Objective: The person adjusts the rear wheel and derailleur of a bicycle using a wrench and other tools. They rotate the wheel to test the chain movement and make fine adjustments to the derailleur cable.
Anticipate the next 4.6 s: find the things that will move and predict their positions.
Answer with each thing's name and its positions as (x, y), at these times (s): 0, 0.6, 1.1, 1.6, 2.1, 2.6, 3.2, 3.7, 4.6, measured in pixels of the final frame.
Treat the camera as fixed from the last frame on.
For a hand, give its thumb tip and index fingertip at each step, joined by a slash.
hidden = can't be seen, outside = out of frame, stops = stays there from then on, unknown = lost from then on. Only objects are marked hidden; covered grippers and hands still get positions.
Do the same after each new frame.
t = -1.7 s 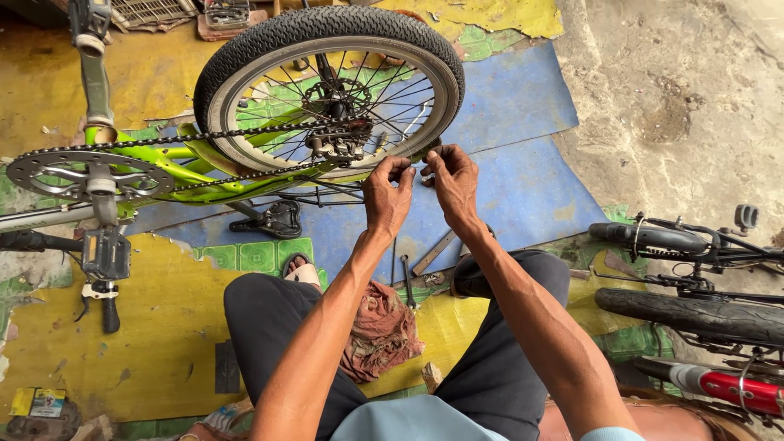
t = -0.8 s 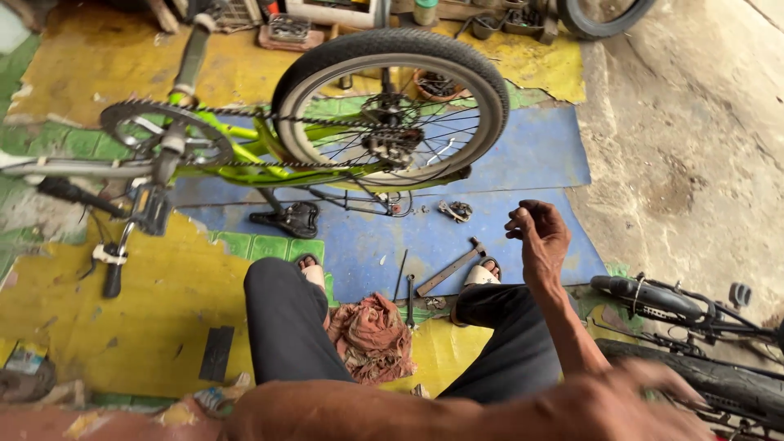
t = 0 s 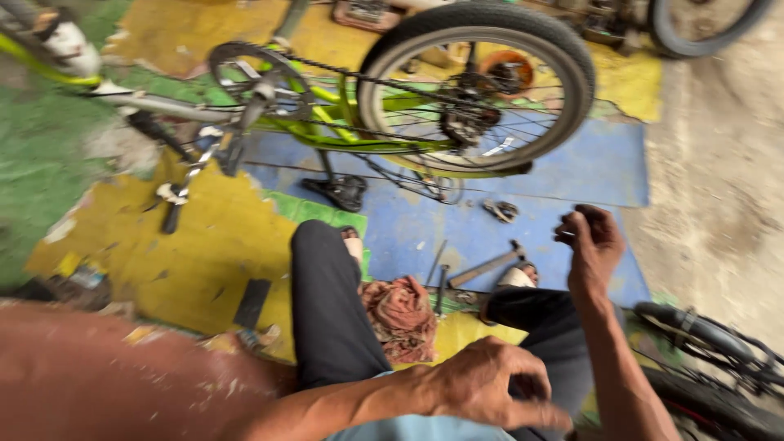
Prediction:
left hand: (551, 426)/(535, 405) (431, 284)/(429, 286) (456, 238)/(450, 245) (599, 170)/(583, 153) (644, 69)/(628, 47) (586, 78)/(561, 69) (584, 24)/(553, 35) outside/(521, 16) (467, 69)/(457, 86)
right hand: (577, 214)/(577, 210) (587, 219)/(588, 214) (594, 203)/(592, 200) (613, 113)/(610, 114) (742, 129)/(731, 132) (783, 21)/(774, 24) outside outside outside

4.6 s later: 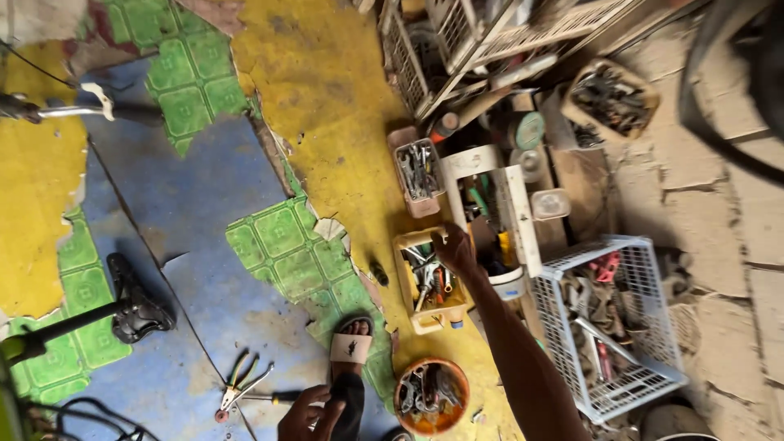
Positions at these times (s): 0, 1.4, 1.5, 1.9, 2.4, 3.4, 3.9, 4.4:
black hex key tool: hidden hidden (394, 331) outside outside outside outside outside
left hand: (345, 398)/(329, 383) (376, 375)/(342, 347) (381, 362)/(343, 334) outside outside outside outside outside
right hand: (426, 223)/(432, 212) (428, 297)/(417, 285) (422, 358)/(409, 343) outside outside outside outside outside

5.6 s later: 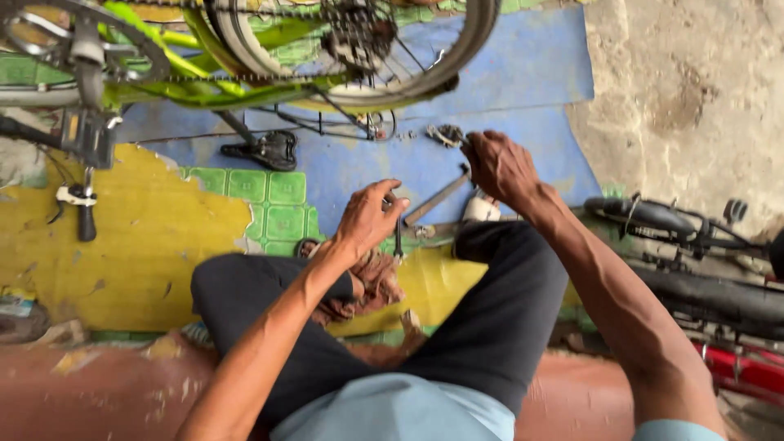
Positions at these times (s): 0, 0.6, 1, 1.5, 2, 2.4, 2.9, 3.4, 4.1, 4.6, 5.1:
black hex key tool: (467, 143) (459, 82) (455, 71) (444, 72) (431, 82) (434, 80) (436, 79) (440, 107) (416, 137) (422, 127) (426, 110)
left hand: (405, 202)/(397, 184) (416, 76)/(411, 47) (421, 68)/(416, 60) (411, 58)/(410, 77) (414, 52)/(411, 66) (407, 84)/(404, 73) (415, 83)/(415, 81) (405, 86)/(404, 89) (411, 92)/(412, 96) (416, 97)/(415, 99) (421, 99)/(421, 98)
right hand: (466, 147)/(476, 149) (469, 96)/(468, 83) (461, 91)/(456, 66) (450, 87)/(445, 69) (419, 82)/(427, 77) (417, 83)/(422, 85) (416, 93)/(424, 102) (433, 108)/(436, 123) (419, 116)/(410, 135) (419, 109)/(416, 130) (419, 107)/(425, 129)

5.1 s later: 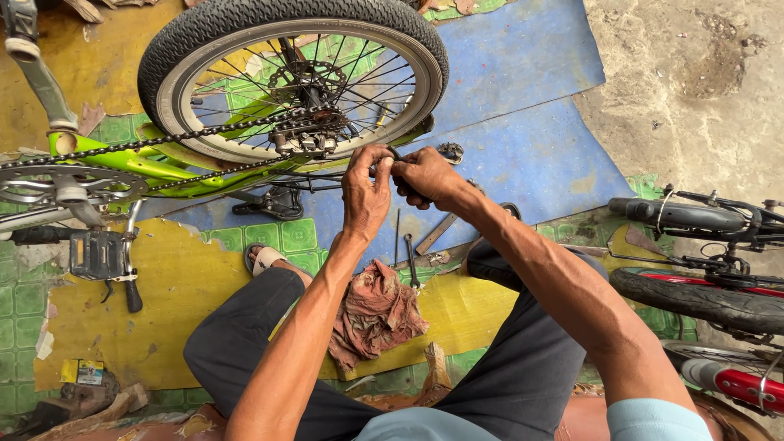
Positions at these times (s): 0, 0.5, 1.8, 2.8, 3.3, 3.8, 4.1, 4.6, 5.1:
black hex key tool: (397, 164) (422, 162) (443, 213) (400, 223) (415, 126) (387, 121) (384, 126) (387, 124) (381, 130)
left hand: (387, 158)/(388, 155) (371, 182)/(372, 185) outside/(465, 420) (439, 351)/(450, 319) (321, 215)/(309, 195) (306, 131)/(305, 132) (298, 127)/(298, 132) (275, 127)/(274, 134) (270, 125)/(270, 134)
right hand: (389, 163)/(400, 183) (399, 171)/(401, 166) (434, 207)/(432, 211) (390, 217)/(392, 221) (396, 127)/(412, 102) (379, 125)/(381, 122) (374, 127)/(377, 128) (373, 124)/(372, 96) (375, 129)/(370, 124)

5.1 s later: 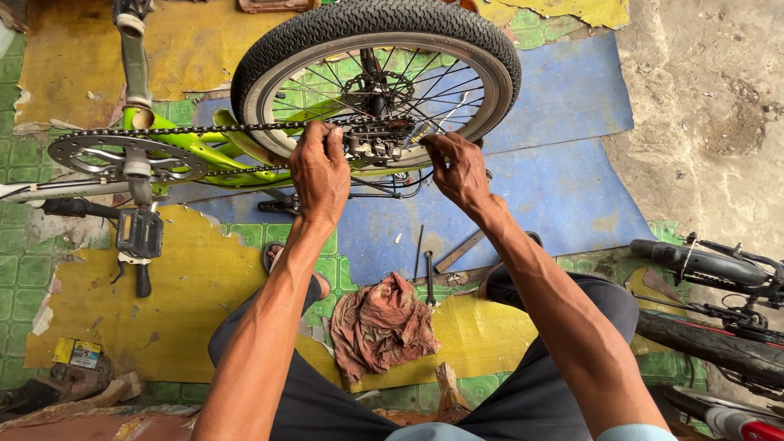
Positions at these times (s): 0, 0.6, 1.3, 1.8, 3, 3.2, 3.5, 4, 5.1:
black hex key tool: (435, 147) (438, 149) (441, 154) (430, 155) (418, 148) (417, 146) (417, 148) (416, 149) (392, 138)
left hand: (338, 128)/(334, 136) (322, 122)/(322, 140) (317, 122)/(320, 143) (300, 113)/(308, 131) (277, 120)/(286, 132) (276, 119)/(285, 132) (274, 120)/(283, 133) (272, 121)/(280, 135) (389, 129)/(394, 143)
right hand: (429, 145)/(424, 140) (418, 165)/(435, 130) (433, 151)/(440, 142) (424, 152)/(418, 147) (408, 149)/(406, 147) (408, 146)/(406, 145) (407, 146)/(409, 147) (403, 147)/(408, 155) (399, 143)/(388, 120)

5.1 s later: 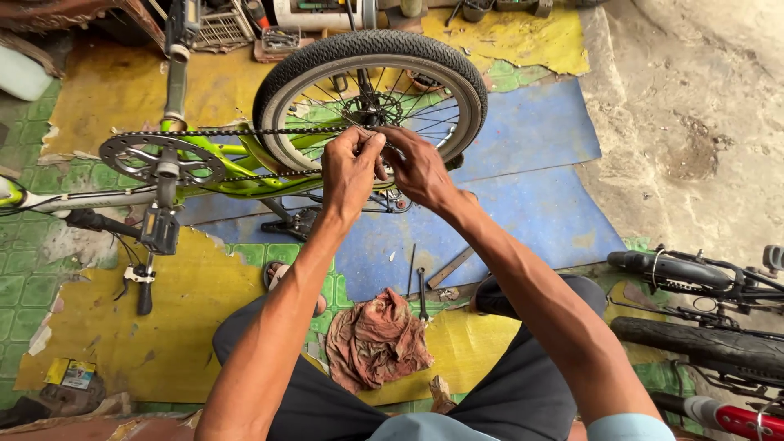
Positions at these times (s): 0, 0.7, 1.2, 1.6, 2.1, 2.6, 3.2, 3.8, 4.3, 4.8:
black hex key tool: (382, 145) (340, 199) (361, 217) (350, 220) (332, 211) hidden hidden hidden hidden hidden
bicycle crank with black pedal: (160, 230) (160, 230) (160, 230) (160, 230) (160, 230) (160, 230) (171, 238) (237, 242) stops
left hand: (379, 135)/(384, 147) (352, 197)/(344, 193) (373, 221)/(366, 216) (364, 220)/(360, 210) (345, 216)/(335, 208) (212, 220)/(164, 218) (202, 238)/(143, 233) (253, 236)/(236, 250) (250, 240)/(237, 254) (250, 236)/(233, 248)
right hand: (389, 150)/(379, 132) (400, 112)/(391, 112) (415, 113)/(408, 109) (411, 130)/(409, 115) (456, 115)/(474, 90) (474, 116)/(495, 97) (380, 219)/(385, 200) (356, 189)/(361, 190) (377, 184)/(374, 184) (387, 183)/(385, 181)

